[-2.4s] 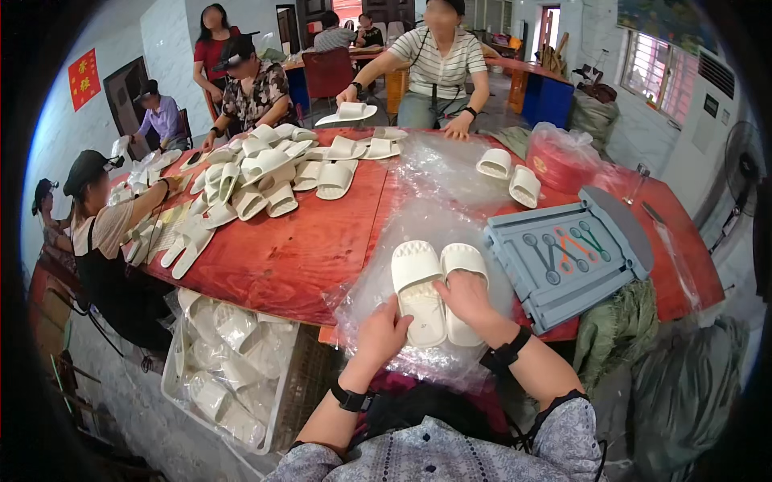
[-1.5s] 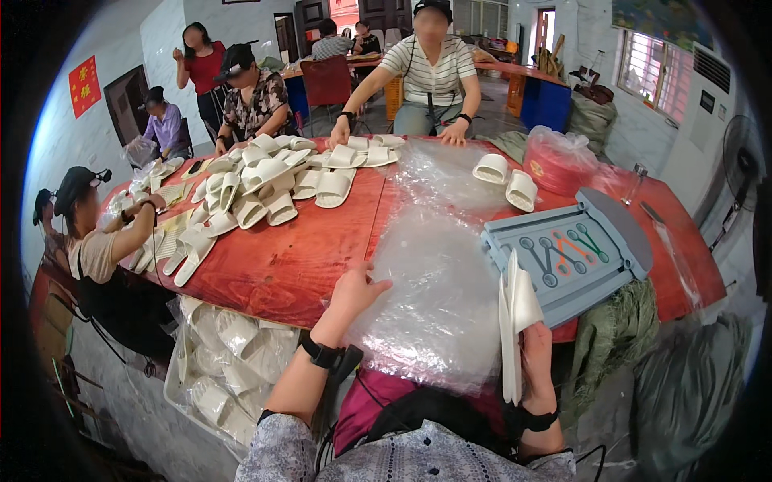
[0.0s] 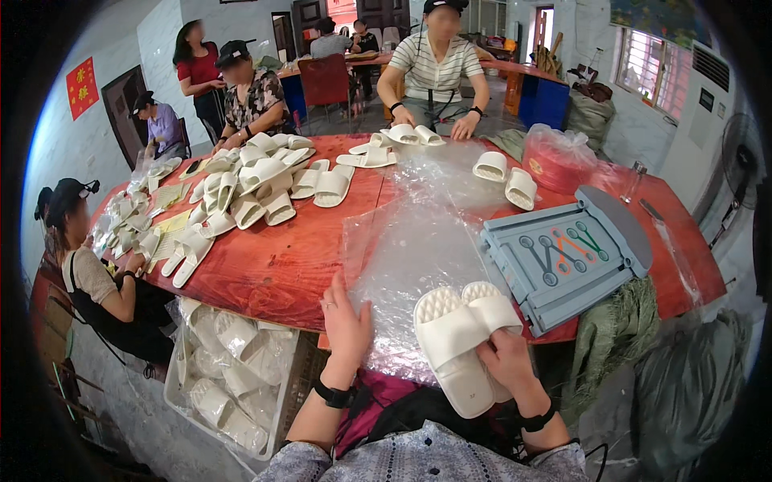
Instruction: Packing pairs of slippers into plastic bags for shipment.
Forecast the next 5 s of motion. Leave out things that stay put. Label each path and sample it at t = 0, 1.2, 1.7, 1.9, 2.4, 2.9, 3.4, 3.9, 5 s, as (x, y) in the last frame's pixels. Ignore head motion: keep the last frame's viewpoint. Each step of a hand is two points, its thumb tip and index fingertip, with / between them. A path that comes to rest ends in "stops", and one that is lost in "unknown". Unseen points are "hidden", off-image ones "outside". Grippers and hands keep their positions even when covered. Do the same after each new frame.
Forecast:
pair of white slippers: (468, 340) (456, 366) (474, 330) (455, 313) (432, 267) (425, 288) stops
clear plastic bag: (413, 283) (414, 274) (438, 282) (443, 288) (436, 290) (428, 305) stops
left hand: (365, 301)/(343, 275) (411, 311)/(417, 297) (435, 330)/(451, 303) (444, 341)/(465, 314) (432, 359)/(457, 338) (401, 374)/(400, 332) (358, 365)/(378, 344) (360, 374)/(361, 346) (363, 336)/(364, 335)
right hand: (478, 343)/(486, 338) (477, 373)/(476, 353) (475, 338)/(484, 333) (460, 321)/(469, 323) (427, 259)/(437, 264) (440, 395)/(434, 364) (463, 312)/(461, 294) (496, 317)/(487, 303) (500, 318)/(500, 324)

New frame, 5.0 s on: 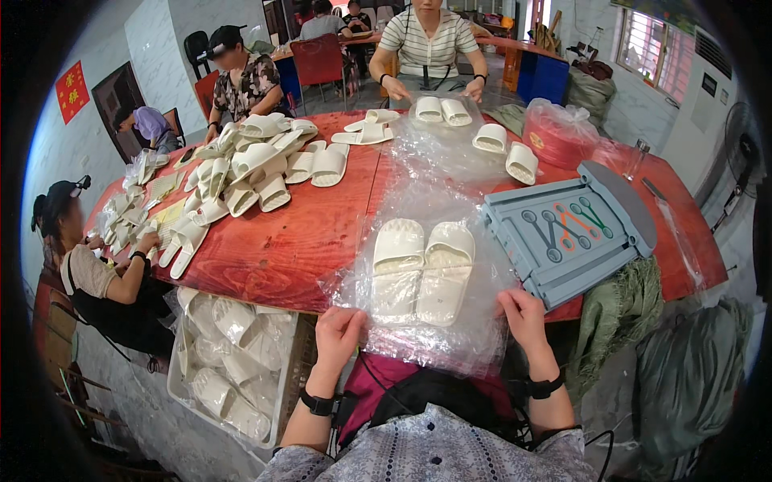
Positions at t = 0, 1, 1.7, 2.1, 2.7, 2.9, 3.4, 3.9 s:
left hand: (362, 317)/(362, 316) (417, 311)/(411, 278) (416, 312)/(410, 280) (415, 313)/(409, 281) (413, 310)/(400, 280) (389, 304)/(358, 280) (386, 295)/(364, 292) (390, 279)/(380, 273)
right hand: (502, 296)/(502, 302) (488, 288)/(515, 260) (459, 317)/(471, 278) (412, 323)/(422, 280) (455, 314)/(464, 280) stops

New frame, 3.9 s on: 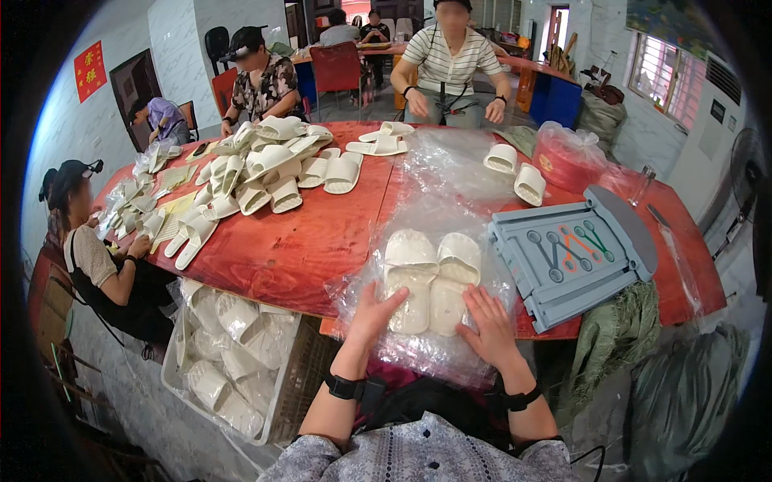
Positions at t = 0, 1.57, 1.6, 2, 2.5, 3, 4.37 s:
pair of white slippers: (432, 281) (439, 289) (439, 289) (252, 311) (188, 352) (194, 358) (194, 358)
clear plastic bag: (433, 287) (440, 293) (439, 292) (248, 314) (187, 353) (194, 358) (194, 358)
left hand: (396, 289)/(387, 282) (416, 338)/(417, 318) (416, 337)/(416, 317) (271, 350)/(261, 336) (189, 380)/(193, 377) (193, 379)/(190, 381) (221, 288)/(191, 274)
right hand: (457, 327)/(468, 293) (465, 329)/(469, 315) (463, 331)/(468, 318) (490, 320)/(491, 303) (488, 315)/(489, 307) (484, 315)/(486, 308) (485, 319)/(486, 312)

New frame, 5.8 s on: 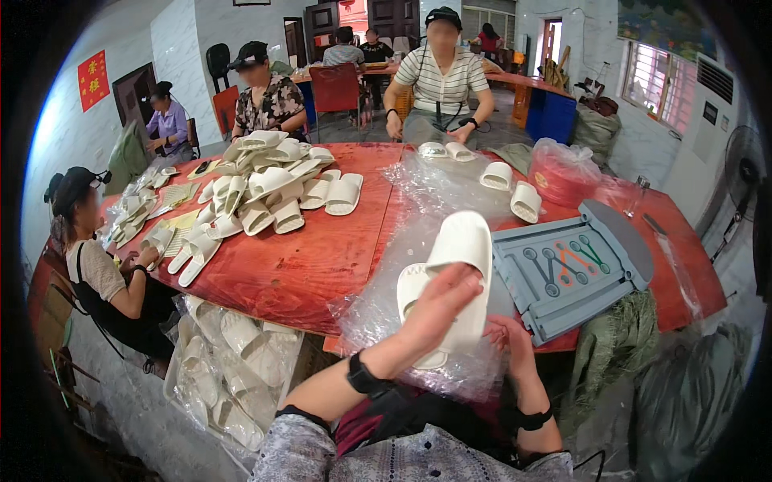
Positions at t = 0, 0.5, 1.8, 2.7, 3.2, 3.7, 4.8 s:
pair of white slippers: (446, 287) (452, 308) (451, 301) (526, 346) (527, 347) (532, 345) (500, 352)
clear plastic bag: (428, 307) (428, 307) (428, 307) (428, 307) (438, 306) (438, 305) (423, 292)
left hand: (475, 278)/(480, 263) (441, 361)/(435, 315) (408, 341)/(399, 316) (381, 297)/(370, 283) (384, 285)/(368, 270) (397, 272)/(388, 277) (369, 311)/(348, 283)
right hand: (500, 327)/(492, 315) (492, 342)/(496, 317) (461, 288)/(468, 298) (534, 337)/(522, 340) (535, 336)/(523, 342) (539, 336)/(525, 341) (518, 351)/(515, 344)

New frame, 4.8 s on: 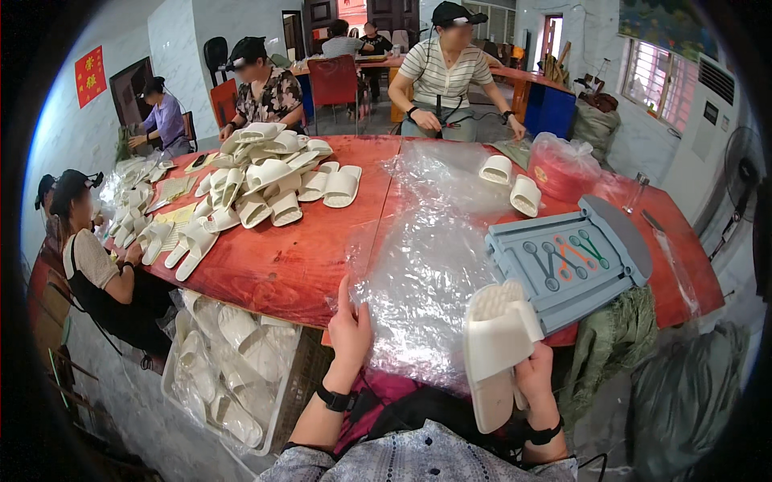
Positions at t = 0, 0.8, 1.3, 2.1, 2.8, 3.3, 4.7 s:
pair of white slippers: (498, 347) (478, 347) (501, 360) (472, 337) (432, 272) (430, 279) (430, 279)
clear plastic bag: (420, 287) (411, 286) (412, 275) (442, 289) (437, 293) (430, 302) (433, 302)
left hand: (365, 306)/(344, 278) (421, 357)/(421, 320) (426, 326)/(427, 305) (448, 345)/(468, 323) (425, 359)/(448, 344) (403, 377)/(390, 333) (356, 329)/(348, 305)
right hand: (516, 345)/(513, 339) (487, 349)/(496, 347) (518, 362)/(518, 356) (473, 344)/(482, 335) (425, 264)/(435, 270) (422, 355)/(418, 342) (499, 309)/(504, 295)

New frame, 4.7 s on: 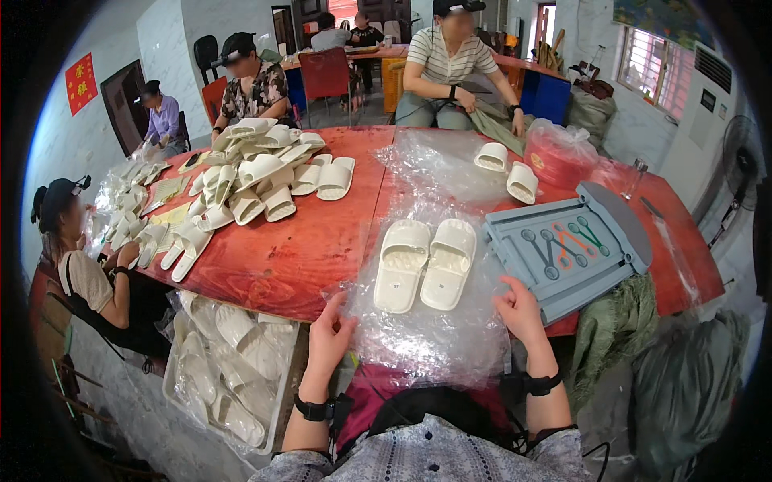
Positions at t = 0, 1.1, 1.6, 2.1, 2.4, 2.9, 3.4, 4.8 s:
pair of white slippers: (425, 265) (425, 265) (433, 283) stops
left hand: (354, 321)/(345, 297) (350, 335)/(364, 315) (366, 344)/(371, 337) (366, 307)/(362, 316) (361, 308)/(351, 295) (419, 326)/(416, 293) (420, 327)/(416, 294) (382, 300)/(376, 293)
right hand: (498, 298)/(503, 282) (512, 330)/(508, 309) (503, 341)/(504, 338) (497, 311)/(496, 318) (493, 314)/(497, 321) (501, 310)/(515, 294) (418, 335)/(428, 292) (456, 333)/(472, 298)

